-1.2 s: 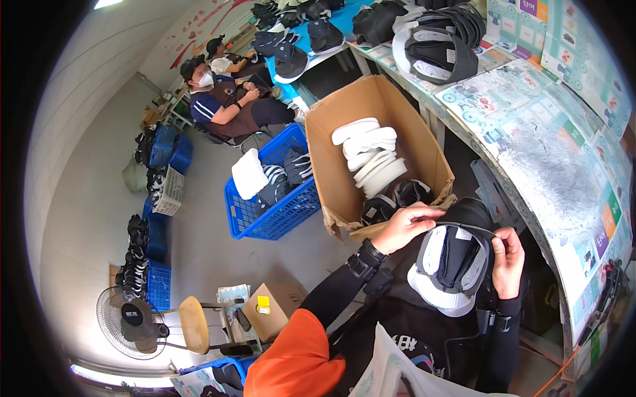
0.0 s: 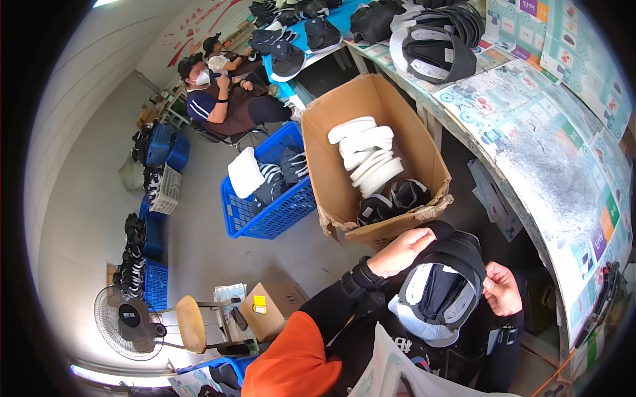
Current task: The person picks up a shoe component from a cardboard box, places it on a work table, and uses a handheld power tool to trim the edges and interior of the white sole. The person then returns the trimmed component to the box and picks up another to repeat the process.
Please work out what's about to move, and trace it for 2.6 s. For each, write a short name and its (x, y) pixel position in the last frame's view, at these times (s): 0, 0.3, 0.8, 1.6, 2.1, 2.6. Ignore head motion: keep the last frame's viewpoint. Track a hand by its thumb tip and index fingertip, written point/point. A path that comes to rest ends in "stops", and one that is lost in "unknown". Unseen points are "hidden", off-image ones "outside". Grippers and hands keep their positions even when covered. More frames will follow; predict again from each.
stack of black shoe uppers with white lining: (440, 285) (441, 284) (447, 270) (483, 199) (489, 219) (548, 168)
left hand: (431, 236)/(430, 244) (431, 239)/(431, 245) (429, 231)/(430, 238) (450, 219)/(465, 215) (441, 196)/(448, 189) (518, 123)/(522, 125)
right hand: (482, 278)/(486, 277) (481, 278)/(487, 251) (470, 276)/(474, 258) (512, 241)/(516, 228) (509, 254)/(522, 236) (545, 247)/(546, 232)

